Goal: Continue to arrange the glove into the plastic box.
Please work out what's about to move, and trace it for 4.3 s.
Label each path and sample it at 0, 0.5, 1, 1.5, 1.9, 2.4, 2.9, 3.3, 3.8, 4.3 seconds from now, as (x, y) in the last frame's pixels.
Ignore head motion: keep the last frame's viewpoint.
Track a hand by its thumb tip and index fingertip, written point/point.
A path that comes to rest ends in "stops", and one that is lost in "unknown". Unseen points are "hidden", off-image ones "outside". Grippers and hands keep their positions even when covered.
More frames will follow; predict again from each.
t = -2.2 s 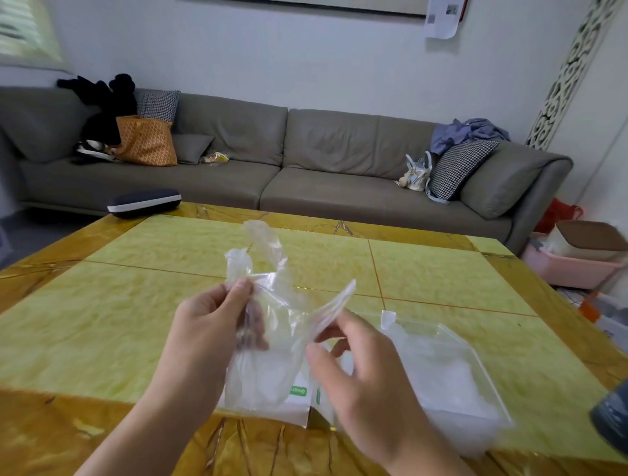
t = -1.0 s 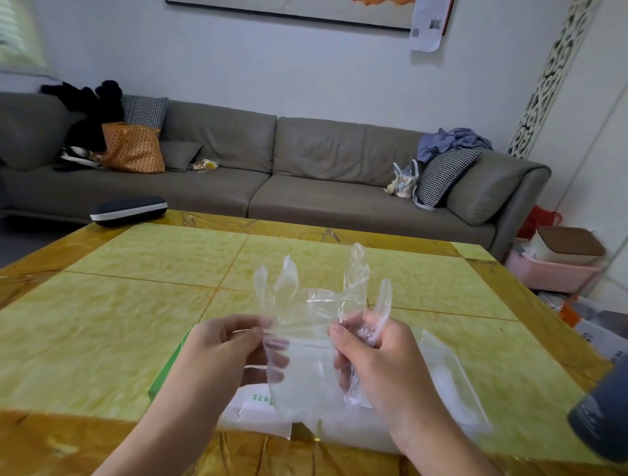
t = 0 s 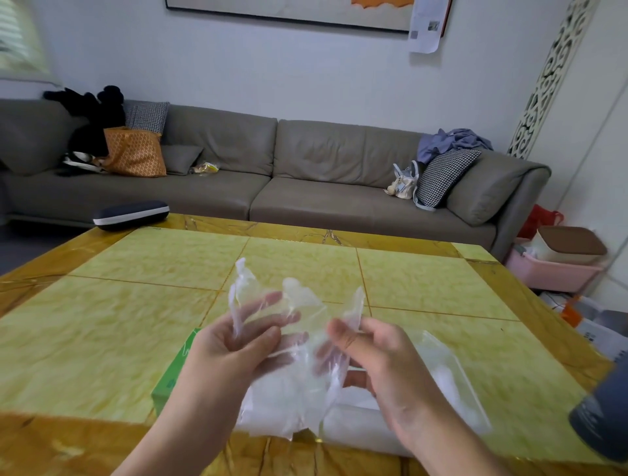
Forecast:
clear plastic glove: (294, 355) (284, 370) (369, 330) (418, 371) (412, 381) (402, 383) (393, 385) (387, 390) (391, 391) (395, 389)
left hand: (275, 340)/(279, 303) (242, 311)/(245, 296) (291, 335)/(297, 319) (428, 356)/(432, 327) (406, 392)/(387, 355) (404, 399)/(386, 375) (380, 381)/(385, 364) (363, 389)/(365, 376) (381, 385)/(382, 356) (381, 388)/(374, 379)
right hand: (326, 326)/(324, 342) (316, 350)/(318, 358) (422, 309)/(421, 313) (433, 343)/(434, 354) (442, 346)/(450, 353) (424, 362)/(419, 360) (394, 403)/(392, 374) (396, 420)/(392, 382) (399, 406)/(389, 379) (396, 405)/(390, 377)

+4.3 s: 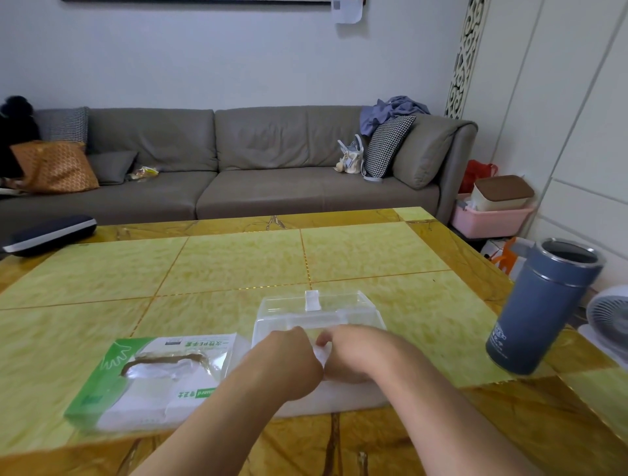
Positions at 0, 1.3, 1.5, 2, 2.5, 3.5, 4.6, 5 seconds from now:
clear plastic glove: hidden hidden hidden (169, 351) (162, 336) (238, 337) (240, 355) (245, 346)
left hand: (304, 357)/(302, 351) (175, 357)/(174, 358) (187, 361)/(180, 361) (168, 317)/(172, 319) (130, 312)/(142, 305) (191, 328)/(206, 330) (183, 324)/(192, 323) (180, 321)/(183, 307)
right hand: (321, 371)/(321, 346) (241, 339)/(208, 340) (210, 384)/(177, 383) (216, 382)/(179, 379) (215, 384)/(179, 384) (278, 282)/(265, 302) (268, 283)/(257, 323) (289, 278)/(271, 302)

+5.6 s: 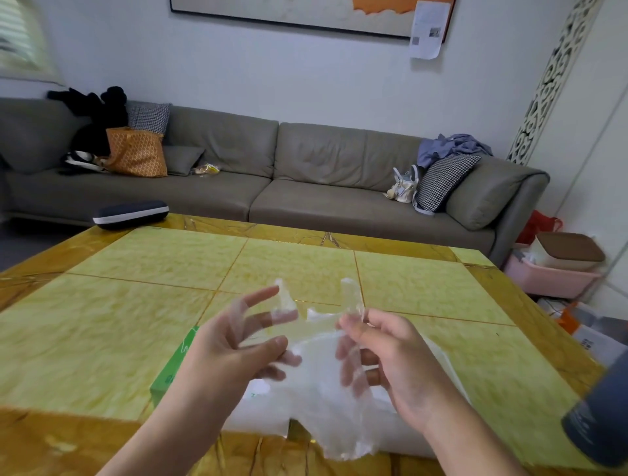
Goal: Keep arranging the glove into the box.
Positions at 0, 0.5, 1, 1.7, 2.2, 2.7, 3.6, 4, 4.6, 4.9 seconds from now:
clear plastic glove: (319, 368) (311, 362) (310, 384) (295, 400) (302, 401) (330, 353) (399, 371) (409, 377) (389, 384) (389, 390)
left hand: (283, 346)/(278, 294) (267, 328)/(275, 301) (291, 330)/(289, 318) (272, 320)/(272, 317) (266, 322)/(265, 329) (243, 306)/(249, 307) (393, 387)/(383, 343) (391, 405)/(374, 369) (397, 410)/(379, 373) (371, 385)/(373, 370)
right hand: (341, 322)/(338, 335) (334, 345)/(330, 344) (325, 359)/(305, 325) (314, 382)/(296, 352) (318, 359)/(308, 343) (384, 326)/(385, 333) (446, 352)/(443, 362) (456, 353)/(465, 358) (404, 396)/(394, 369) (400, 406)/(386, 381)

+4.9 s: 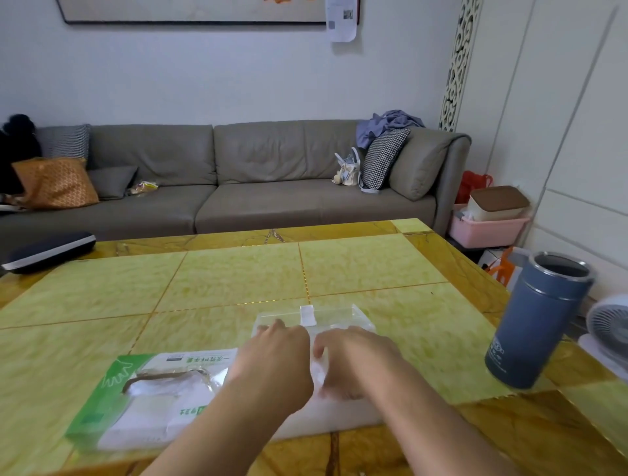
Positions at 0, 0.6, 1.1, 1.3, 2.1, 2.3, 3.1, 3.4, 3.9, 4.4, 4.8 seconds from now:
clear plastic glove: hidden hidden hidden hidden hidden hidden hidden hidden (165, 366) (160, 350) (164, 344)
left hand: (298, 371)/(298, 356) (308, 391)/(298, 374) (284, 384)/(293, 372) (284, 384)/(294, 371) (290, 390)/(286, 364) (296, 386)/(286, 362) (194, 345)/(197, 352) (166, 377)/(168, 384) (161, 334)/(164, 340) (120, 326)/(132, 330) (125, 320)/(140, 324)
right hand: (329, 384)/(319, 363) (333, 393)/(347, 381) (342, 396)/(350, 385) (344, 394)/(351, 385) (343, 390)/(348, 385) (345, 379)/(344, 381) (290, 335)/(254, 322) (212, 390)/(185, 398) (216, 397)/(186, 404) (217, 396)/(185, 402) (217, 372)/(190, 366)

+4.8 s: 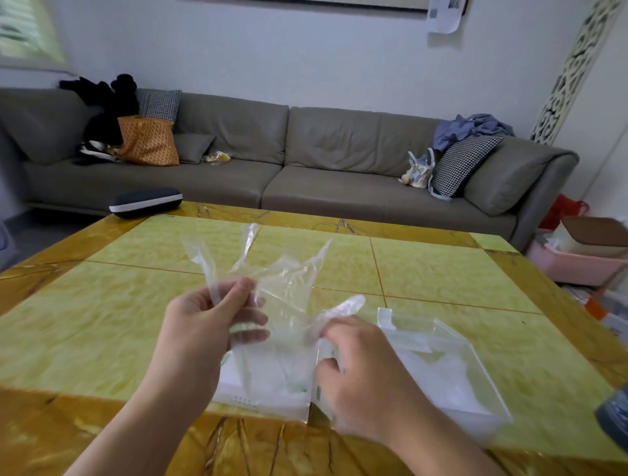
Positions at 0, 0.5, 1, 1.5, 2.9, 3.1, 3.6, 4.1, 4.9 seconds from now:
clear plastic glove: (280, 314) (316, 330) (332, 348) (338, 338) (439, 369) (432, 375) (410, 374) (409, 378) (406, 383)
left hand: (249, 283)/(258, 289) (263, 293)/(283, 297) (317, 339)/(313, 318) (322, 329)/(316, 300) (430, 392)/(417, 362) (428, 402)/(416, 368) (412, 376)/(420, 346) (392, 388)/(388, 369) (390, 384)/(375, 355)
right hand: (326, 355)/(299, 341) (362, 302)/(355, 319) (385, 294)/(380, 317) (400, 279)/(372, 305) (495, 355)/(482, 345) (477, 342)/(469, 327) (429, 380)/(401, 349) (404, 399)/(395, 356) (418, 401)/(395, 353)

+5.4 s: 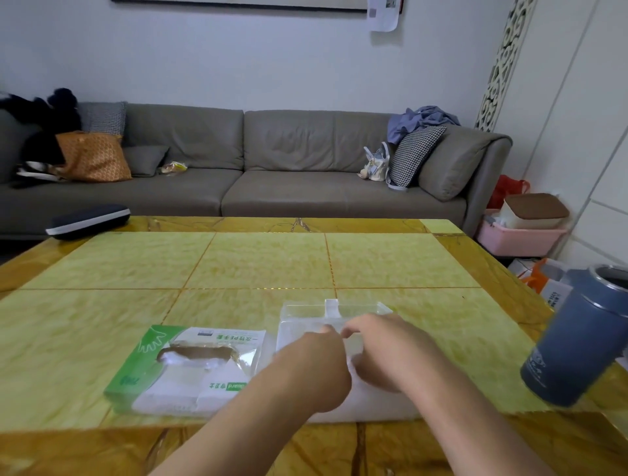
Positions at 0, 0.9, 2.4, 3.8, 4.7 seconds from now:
clear plastic glove: hidden hidden (184, 305) (275, 314) (369, 352)
left hand: (323, 366)/(324, 328) (207, 356)/(211, 362) (145, 284)/(171, 290) (231, 317)/(237, 304) (354, 370)/(355, 345)
right hand: (365, 355)/(339, 328) (243, 386)/(207, 380) (234, 390)/(213, 391) (311, 292)/(313, 302) (380, 319)/(386, 318)

